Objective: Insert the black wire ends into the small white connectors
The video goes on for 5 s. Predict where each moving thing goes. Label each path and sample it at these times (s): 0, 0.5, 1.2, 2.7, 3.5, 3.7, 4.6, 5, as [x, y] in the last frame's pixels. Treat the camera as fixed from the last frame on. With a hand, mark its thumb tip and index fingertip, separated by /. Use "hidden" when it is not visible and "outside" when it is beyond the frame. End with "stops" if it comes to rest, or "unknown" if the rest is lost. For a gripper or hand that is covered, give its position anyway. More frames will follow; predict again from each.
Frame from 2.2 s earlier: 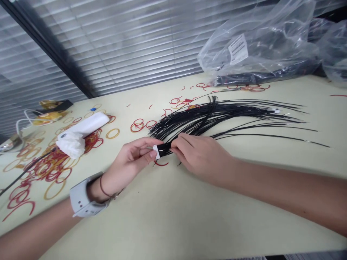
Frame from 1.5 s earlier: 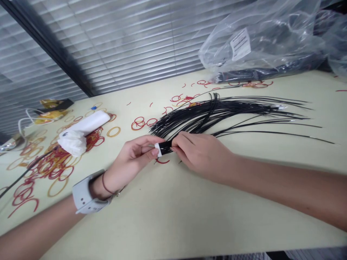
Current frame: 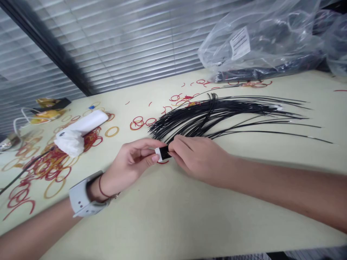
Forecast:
white connector with black wires attached: [158, 155] [159, 154] [152, 145] [156, 148] [155, 148] [156, 150] stops
single black wire: hidden hidden [183, 158] [240, 152] [231, 152] [230, 152] [231, 149] [230, 148]
left hand: [162, 156]/[166, 147] [161, 157]/[165, 146] [155, 145]/[157, 137] [159, 148]/[161, 140] [159, 149]/[162, 141] [160, 151]/[163, 143] [161, 151]/[163, 143] [163, 154]/[166, 144]
right hand: [178, 151]/[177, 153] [180, 147]/[176, 151] [200, 149]/[195, 156] [178, 146]/[177, 150] [174, 149]/[174, 154] [173, 149]/[173, 154] [177, 150]/[173, 154] [175, 151]/[173, 157]

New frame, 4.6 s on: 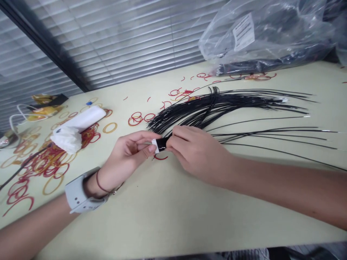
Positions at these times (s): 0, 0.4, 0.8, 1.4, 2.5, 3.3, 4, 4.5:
white connector with black wires attached: [155, 146] [157, 147] [158, 146] [161, 152] [147, 138] [150, 142] [153, 144] [153, 144]
single black wire: hidden hidden hidden hidden hidden [165, 158] [174, 145] [171, 143]
left hand: [160, 147]/[163, 138] [162, 149]/[165, 139] [161, 148]/[165, 137] [164, 154]/[169, 146] [151, 138]/[152, 130] [153, 140]/[156, 135] [158, 144]/[161, 140] [157, 143]/[160, 139]
right hand: [177, 145]/[173, 150] [174, 146]/[172, 153] [175, 146]/[171, 150] [170, 154]/[166, 158] [182, 140]/[183, 146] [171, 157]/[168, 162] [182, 146]/[169, 138] [174, 140]/[167, 144]

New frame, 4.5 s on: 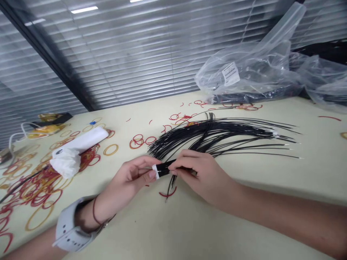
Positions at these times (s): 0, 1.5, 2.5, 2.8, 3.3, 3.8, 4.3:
white connector with black wires attached: [156, 172] [155, 171] [156, 174] [157, 174] [157, 177] stops
single black wire: [173, 171] [182, 167] [167, 174] [168, 174] [169, 176] [173, 178] [173, 179]
left hand: [160, 171]/[163, 165] [159, 171]/[161, 164] [161, 174]/[163, 165] [161, 175]/[163, 165] [160, 178]/[164, 167] stops
right hand: [176, 168]/[170, 172] [180, 162]/[174, 164] [182, 173]/[172, 175] [181, 173]/[173, 176] [182, 177]/[171, 184] [185, 178]/[183, 190] [186, 182]/[184, 193]

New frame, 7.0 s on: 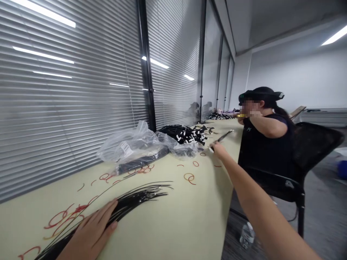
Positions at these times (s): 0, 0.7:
right hand: [209, 145]/[211, 143] [219, 157]/[219, 156]

